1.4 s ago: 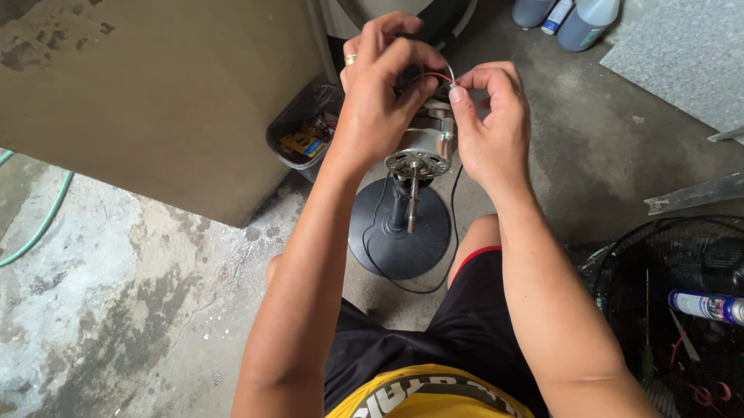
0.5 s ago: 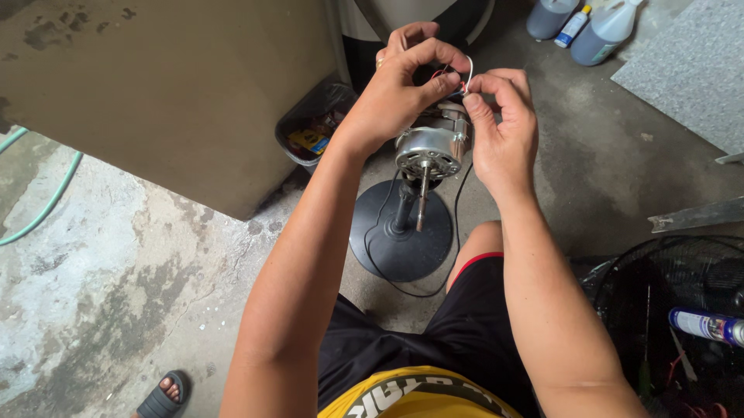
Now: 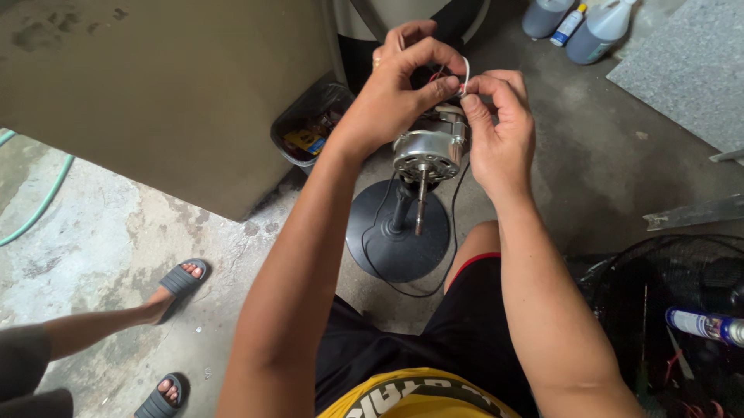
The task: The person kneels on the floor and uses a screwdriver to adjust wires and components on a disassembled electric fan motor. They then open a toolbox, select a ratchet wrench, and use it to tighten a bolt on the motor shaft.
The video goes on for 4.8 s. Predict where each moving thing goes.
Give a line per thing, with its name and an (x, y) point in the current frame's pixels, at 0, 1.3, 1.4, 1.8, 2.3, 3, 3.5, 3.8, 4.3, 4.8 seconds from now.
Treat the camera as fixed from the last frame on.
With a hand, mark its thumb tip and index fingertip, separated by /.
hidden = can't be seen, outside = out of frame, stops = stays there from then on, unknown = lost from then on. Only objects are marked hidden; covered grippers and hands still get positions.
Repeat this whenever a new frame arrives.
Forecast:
stand fan with exposed silver motor and wires: (429, 145) (411, 152) (409, 142) (435, 155) (429, 153) (430, 157) (432, 156) (433, 156) (436, 155) (436, 150)
left hand: (454, 91)/(457, 65) (455, 72)/(468, 49) (489, 105)/(501, 84) (445, 92)/(464, 75) (454, 91)/(455, 78) (456, 86)/(456, 83) (458, 87)/(458, 80) (460, 88)/(460, 81) (460, 91)/(461, 82) (460, 83)/(462, 67)
right hand: (463, 96)/(467, 91) (451, 112)/(459, 105) (460, 111)/(468, 103) (476, 111)/(480, 97) (467, 104)/(465, 96) (468, 101)/(461, 98) (473, 99)/(466, 94) (472, 100)/(467, 95) (474, 101)/(469, 96) (477, 92)/(471, 89)

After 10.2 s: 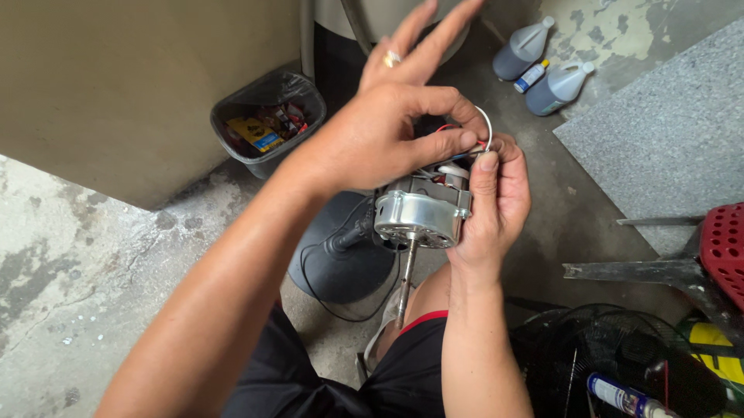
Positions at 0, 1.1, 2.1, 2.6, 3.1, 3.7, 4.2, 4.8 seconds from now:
stand fan with exposed silver motor and wires: (420, 210) (417, 213) (420, 185) (420, 181) (420, 184) (417, 193) (418, 191) (425, 195)
left hand: (470, 148)/(476, 135) (472, 143)/(467, 138) (480, 129)/(476, 119) (471, 140)/(479, 122) (479, 149)/(489, 133) (482, 157)/(483, 141) (484, 148)/(480, 135) (508, 172)/(496, 163)
right hand: (491, 158)/(476, 146) (489, 156)/(473, 139) (490, 153)/(482, 143) (487, 159)/(484, 149) (489, 162)/(485, 152) (489, 167)/(484, 158) stops

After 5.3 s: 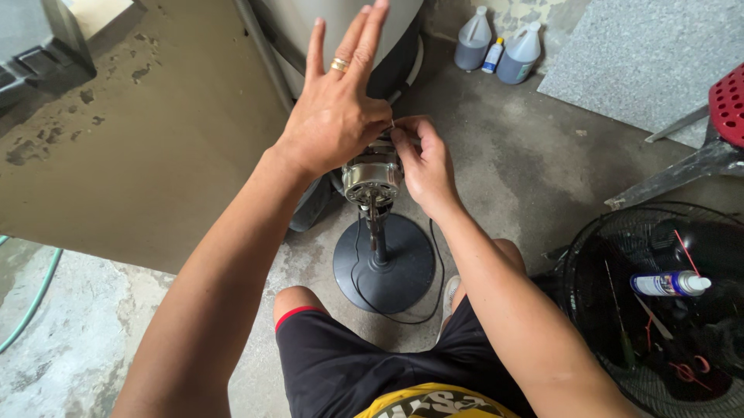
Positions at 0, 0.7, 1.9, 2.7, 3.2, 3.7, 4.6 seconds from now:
stand fan with exposed silver motor and wires: (371, 172) (385, 165) (392, 150) (388, 153) (401, 153) (368, 150) (368, 150)
black tool case with orange cordless screwdriver: (37, 46) (37, 46) (37, 46) hidden hidden hidden outside
left hand: (385, 130)/(378, 126) (393, 246)/(352, 200) (396, 202)/(373, 170) (377, 251)/(356, 232) (399, 246)/(398, 228) (297, 221)/(306, 238) (38, 128)/outside
right hand: (396, 133)/(394, 127) (483, 220)/(462, 246) (478, 255)/(471, 259) (422, 210)/(432, 227) (448, 202)/(435, 229) (468, 241)/(462, 269) (143, 150)/(131, 121)

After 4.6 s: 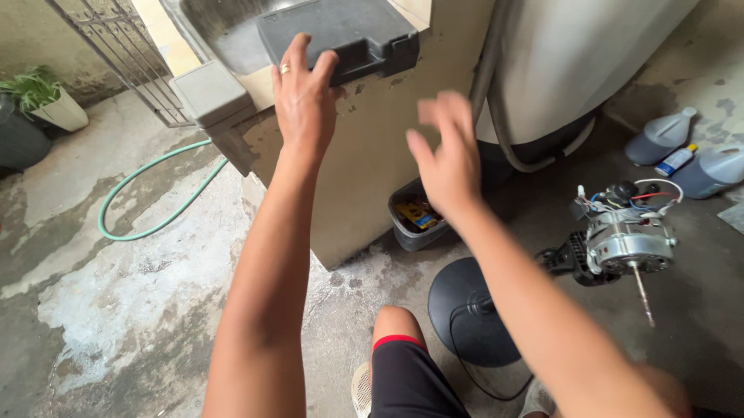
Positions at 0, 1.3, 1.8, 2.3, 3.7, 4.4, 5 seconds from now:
black tool case with orange cordless screwdriver: (337, 37) (324, 35) (318, 37) (323, 35) (352, 31) (354, 38) (351, 28)
left hand: (340, 94)/(330, 63) (296, 96)/(297, 97) (313, 90)/(287, 79) (317, 96)/(280, 64) (379, 63)/(368, 53) (377, 73)/(366, 55) (368, 62)/(362, 35)
right hand: (416, 145)/(426, 120) (360, 82)/(363, 70) (347, 83)/(351, 73) (346, 49)/(352, 44) (396, 73)/(380, 72) (378, 80)/(376, 73) (388, 76)/(381, 72)

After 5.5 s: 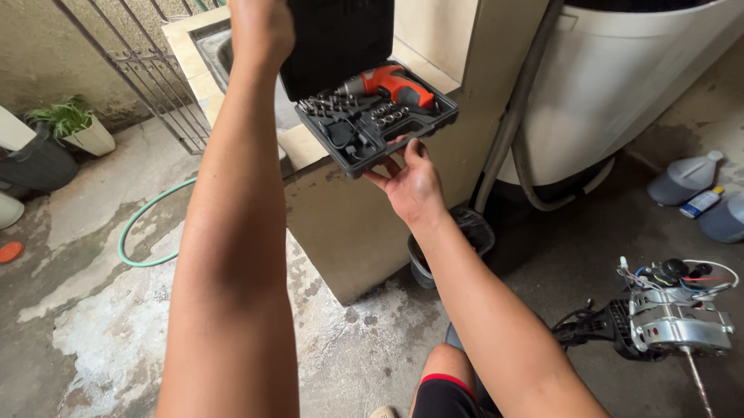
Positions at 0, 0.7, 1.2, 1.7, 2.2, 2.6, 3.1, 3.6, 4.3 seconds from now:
red and black ratchet screwdriver: hidden hidden hidden hidden hidden (262, 159) (247, 160) (241, 116) (445, 301)
left hand: outside (241, 102)/(208, 63) (241, 136)/(199, 103) (281, 178)/(182, 137) (260, 174)/(199, 161) (295, 173)/(199, 165) (293, 172)/(198, 171) (300, 174)/(198, 166) (255, 180)/(228, 120)
right hand: (415, 137)/(400, 138) (428, 129)/(416, 139) (424, 119)/(445, 110) (338, 113)/(349, 99) (251, 184)/(256, 152) (272, 89)/(260, 85) (254, 163)/(270, 147) (249, 108)/(258, 112) (452, 282)/(427, 280)

